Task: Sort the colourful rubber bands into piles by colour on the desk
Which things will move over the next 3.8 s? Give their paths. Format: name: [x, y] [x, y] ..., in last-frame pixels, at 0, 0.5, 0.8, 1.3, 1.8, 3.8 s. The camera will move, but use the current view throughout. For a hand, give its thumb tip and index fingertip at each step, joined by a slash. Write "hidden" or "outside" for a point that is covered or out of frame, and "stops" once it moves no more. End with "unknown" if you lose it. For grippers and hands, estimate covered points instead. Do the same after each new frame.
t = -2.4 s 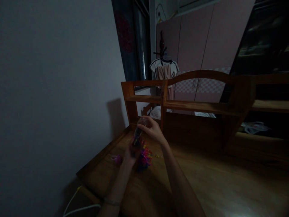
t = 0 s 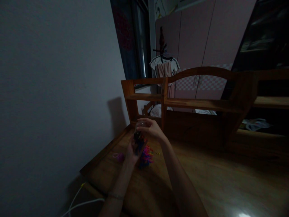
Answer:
right hand: [138, 129]/[138, 121] [139, 127]/[139, 118] [140, 126]/[140, 117] [137, 126]/[137, 116] [132, 133]/[132, 122] [143, 125]/[146, 119]

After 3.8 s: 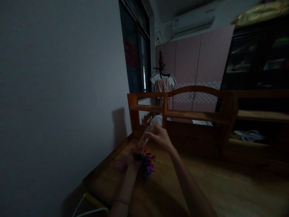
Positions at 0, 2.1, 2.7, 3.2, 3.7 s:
clear plastic bottle: [146, 137] [194, 172] [199, 169] stops
left hand: [135, 148]/[137, 144] [147, 147]/[147, 144] [146, 143]/[145, 148] [134, 137]/[138, 142] [133, 138]/[135, 139]
right hand: [148, 133]/[150, 128] [185, 170]/[181, 168] [159, 148]/[160, 146] [144, 166]/[145, 149] [142, 155]/[142, 153]

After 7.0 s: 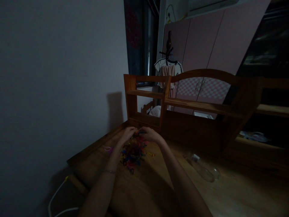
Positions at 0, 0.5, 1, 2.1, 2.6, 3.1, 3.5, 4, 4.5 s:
left hand: [137, 130]/[138, 132] [133, 127]/[135, 130] [132, 127]/[134, 131] [141, 133]/[141, 138] [133, 124]/[136, 130] unknown
right hand: [141, 135]/[138, 133] [130, 168]/[131, 141] [136, 151]/[134, 147] [135, 160]/[137, 138] [137, 134]/[137, 136] [135, 142]/[130, 135] [126, 159]/[126, 147] [136, 137]/[135, 135] [140, 139]/[135, 138]

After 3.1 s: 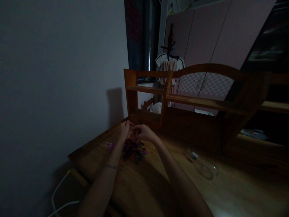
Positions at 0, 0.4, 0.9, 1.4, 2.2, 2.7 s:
right hand: [135, 138]/[131, 131] [126, 154]/[126, 143] [136, 133]/[136, 131] [141, 135]/[135, 134] [137, 143]/[134, 137] [138, 142]/[131, 139]

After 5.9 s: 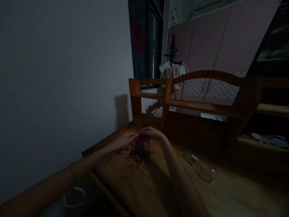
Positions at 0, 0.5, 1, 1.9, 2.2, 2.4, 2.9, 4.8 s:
right hand: [141, 132]/[140, 135] [142, 147]/[146, 148] [139, 134]/[139, 136] unknown

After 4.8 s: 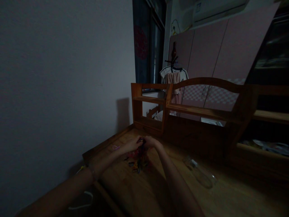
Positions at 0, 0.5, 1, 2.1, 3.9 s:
left hand: [144, 144]/[146, 140] [139, 169]/[143, 147] unknown
right hand: [144, 149]/[142, 146] [143, 141]/[142, 139] [147, 145]/[143, 141] [145, 162]/[139, 149] [142, 143]/[140, 139]

